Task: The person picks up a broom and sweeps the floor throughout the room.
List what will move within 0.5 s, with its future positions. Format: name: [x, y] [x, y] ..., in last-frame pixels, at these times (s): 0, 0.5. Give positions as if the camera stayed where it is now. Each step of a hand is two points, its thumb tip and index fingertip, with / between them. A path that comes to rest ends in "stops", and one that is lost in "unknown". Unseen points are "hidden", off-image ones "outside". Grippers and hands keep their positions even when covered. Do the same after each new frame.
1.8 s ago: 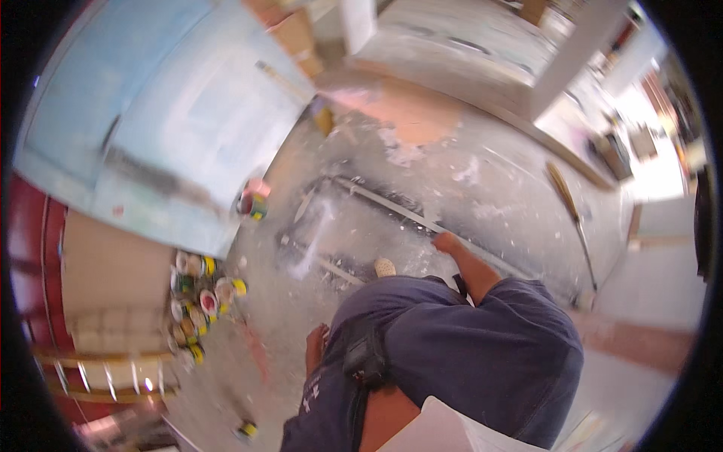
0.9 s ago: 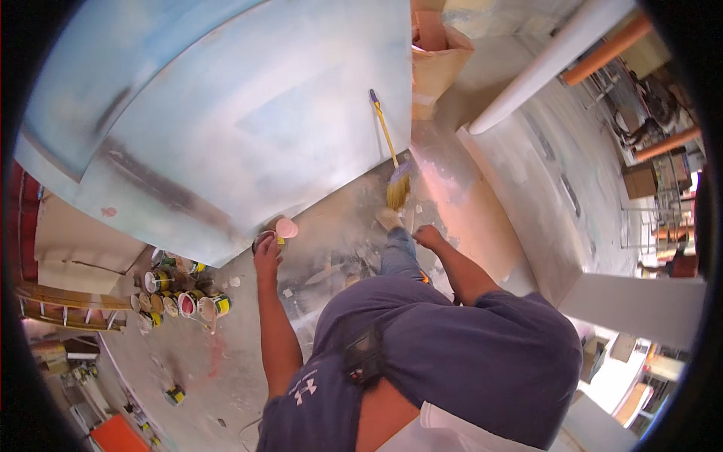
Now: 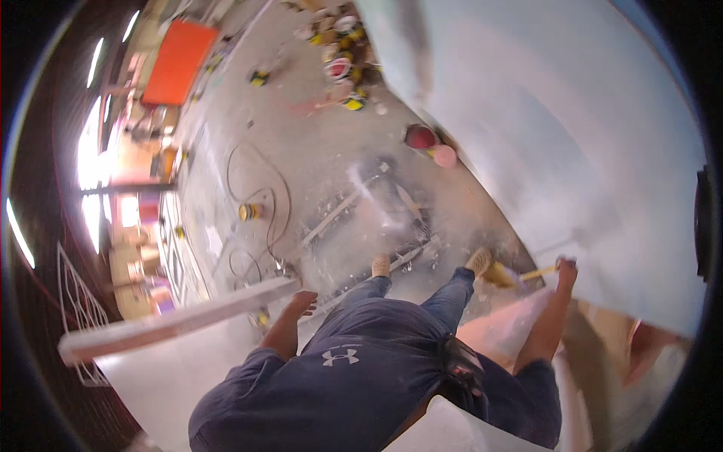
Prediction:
left hand: [311, 296]/[310, 297] [324, 289]/[329, 291]
right hand: [554, 254]/[553, 255] [439, 205]/[450, 203]

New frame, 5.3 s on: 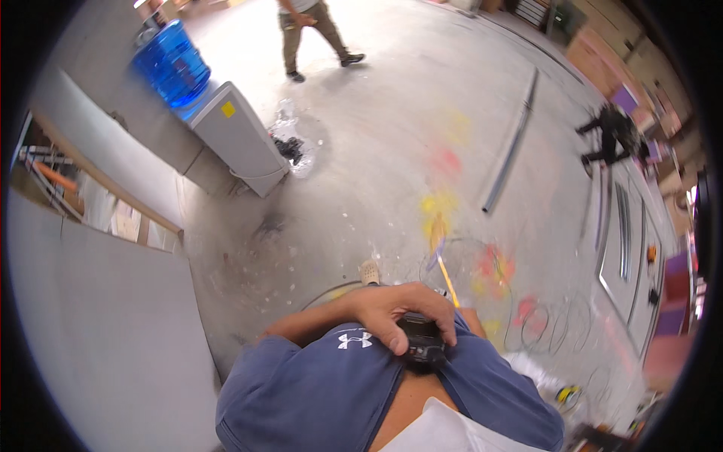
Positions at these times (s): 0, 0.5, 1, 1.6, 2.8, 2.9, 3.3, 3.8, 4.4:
yellow-handled broom with purple collar: [442, 264] [438, 211] [450, 166] [452, 146] [393, 80] [377, 82] [305, 52] [308, 58] [298, 53]
left hand: [395, 358]/[448, 339] [382, 142]/[378, 148] [324, 183]/[322, 197] [307, 86]/[305, 94] [299, 75]/[300, 82] [292, 74]/[295, 80] [285, 87]/[288, 94] [303, 80]/[306, 85] [328, 74]/[332, 80]
right hand: [456, 305]/[458, 308] [451, 248]/[453, 253] [468, 199]/[469, 205] [452, 158]/[451, 163] [397, 80]/[396, 82] [380, 80]/[380, 81] [315, 51]/[316, 51] [321, 55]/[324, 56] [322, 43]/[324, 45]

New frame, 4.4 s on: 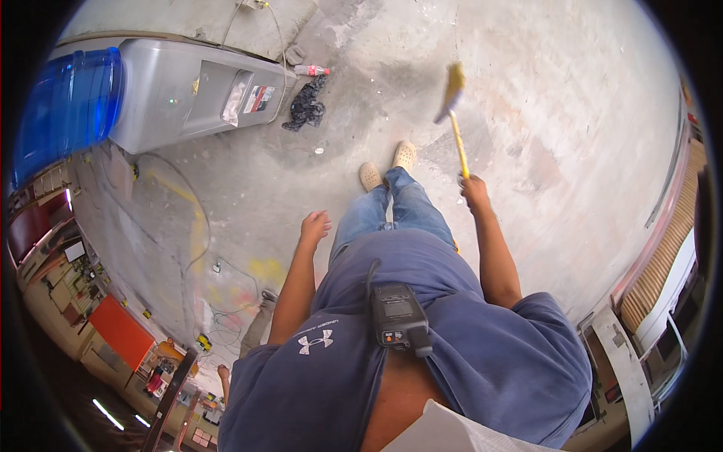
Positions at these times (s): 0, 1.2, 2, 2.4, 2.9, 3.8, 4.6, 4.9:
yellow-handled broom with purple collar: [454, 122] [489, 110] [411, 34] [518, 24] outside [495, 20] [569, 87] [510, 137]
left hand: [324, 212]/[325, 213] [333, 204]/[330, 204] [390, 158]/[386, 162] [378, 102]/[377, 108] [379, 101]/[377, 109] [427, 42]/[422, 49] outside outside
right hand: [463, 181]/[462, 181] [515, 145]/[518, 151] [447, 65]/[448, 63] [533, 54]/[534, 58] [424, 13]/[426, 16] [519, 60]/[517, 59] [546, 109]/[541, 115] [481, 126]/[475, 125]

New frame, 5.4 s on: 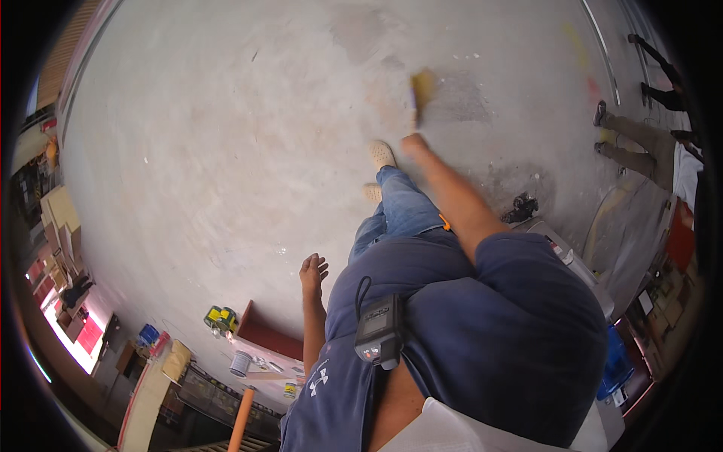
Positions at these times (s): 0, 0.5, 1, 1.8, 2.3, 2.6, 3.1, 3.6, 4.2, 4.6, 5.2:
yellow-handled broom with purple collar: [415, 113] [314, 117] [467, 133] [231, 163] [395, 88] [445, 61] [298, 44] [241, 65] [323, 70] [228, 93] [339, 4]
left hand: [316, 256]/[318, 255] [312, 247]/[314, 248] [267, 234]/[271, 234] [257, 266]/[262, 266] [232, 220]/[236, 220] [232, 204]/[237, 206] [244, 196]/[249, 200] [239, 199]/[247, 202] [201, 168]/[208, 171] [211, 195]/[219, 197] [196, 142]/[204, 146]
right hand: [402, 141]/[405, 147] [359, 153]/[355, 144] [456, 162]/[454, 164] [248, 185]/[251, 185] [413, 134]/[413, 131] [437, 81]/[433, 89] [285, 74]/[289, 78] [266, 85]/[268, 85] [321, 92]/[322, 98] [229, 125]/[234, 127] [359, 23]/[359, 24]

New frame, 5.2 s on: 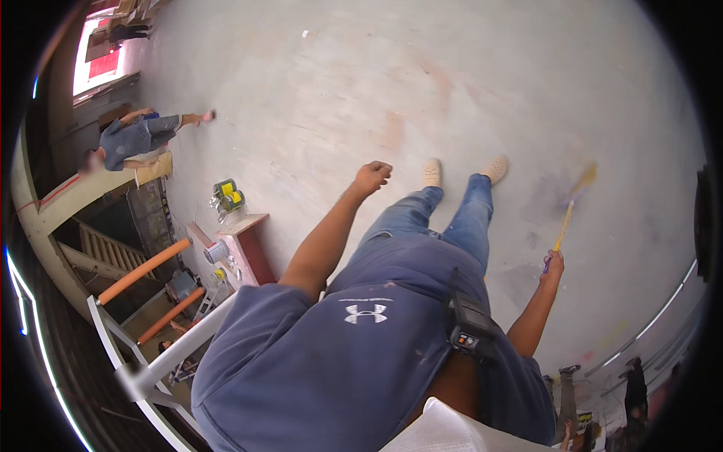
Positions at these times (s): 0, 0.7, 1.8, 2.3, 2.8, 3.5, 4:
yellow-handled broom with purple collar: [568, 215] [510, 112] [475, 121] [575, 188] [625, 231] [570, 80] [593, 137]
left hand: [389, 167]/[389, 171] [407, 183]/[405, 185] [371, 129]/[370, 132] [408, 96]/[402, 97] [490, 113]/[479, 114] [471, 139]/[464, 143] [458, 117]/[454, 123]
right hand: [554, 248]/[554, 243] [481, 123]/[481, 127] [459, 158]/[459, 163] [542, 221]/[544, 218] [608, 233]/[603, 234] [572, 139]/[570, 130] [580, 155]/[576, 159]

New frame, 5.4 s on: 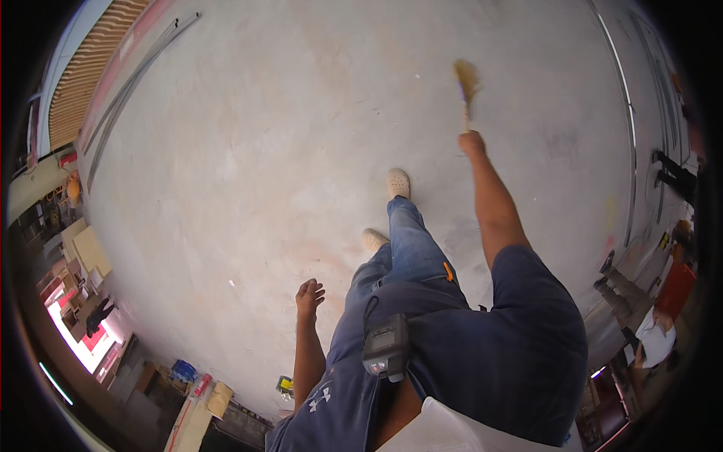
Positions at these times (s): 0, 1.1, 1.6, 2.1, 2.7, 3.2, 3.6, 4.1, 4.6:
yellow-handled broom with purple collar: [467, 106] [461, 76] [334, 68] [273, 140] outside [353, 18] [273, 66] outside outside
left hand: [314, 281]/[315, 281] [295, 222]/[300, 222] [301, 246]/[305, 249] [301, 224]/[309, 226] [279, 188]/[287, 194] [288, 144]/[295, 153] [254, 163]/[263, 167] [235, 141]/[243, 148] [250, 53]/[257, 62]
right hand: [463, 136]/[465, 138] [477, 114]/[475, 114] [345, 100]/[351, 98] [314, 136]/[317, 136] [432, 26]/[432, 27] [364, 40]/[371, 43] [315, 64]/[318, 66] outside outside

